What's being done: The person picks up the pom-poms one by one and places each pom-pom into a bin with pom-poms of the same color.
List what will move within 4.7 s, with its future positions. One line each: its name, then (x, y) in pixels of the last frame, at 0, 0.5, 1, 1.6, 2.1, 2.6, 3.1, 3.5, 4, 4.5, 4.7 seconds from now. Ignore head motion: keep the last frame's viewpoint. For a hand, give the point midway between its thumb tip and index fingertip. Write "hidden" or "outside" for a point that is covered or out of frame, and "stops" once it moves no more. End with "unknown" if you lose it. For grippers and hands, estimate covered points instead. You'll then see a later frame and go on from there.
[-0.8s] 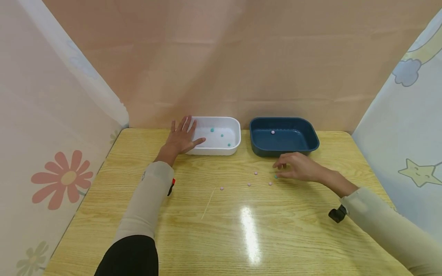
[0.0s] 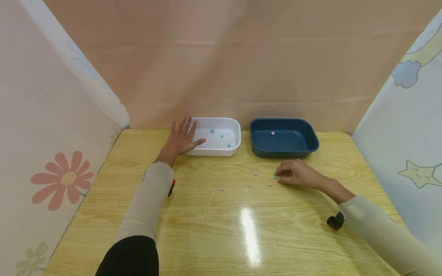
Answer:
teal pom-pom: (276, 177) (276, 178) (276, 178) (275, 176) (272, 173) (266, 163) (257, 153) (249, 147) (242, 139) (237, 134) (235, 132)
right hand: (281, 180) (280, 181) (280, 181) (279, 179) (276, 175) (271, 165) (261, 156) (253, 150) (246, 141) (240, 135) (238, 133)

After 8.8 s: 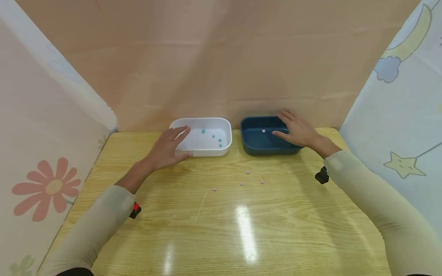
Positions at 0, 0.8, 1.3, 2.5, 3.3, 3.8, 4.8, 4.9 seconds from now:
pink pom-pom: (215, 189) (215, 189) (215, 189) (215, 190) (217, 187) (223, 176) (236, 147) (237, 145)
left hand: (192, 143) (208, 170) (213, 182) (219, 192) (221, 190) (227, 179) (240, 149) (240, 147)

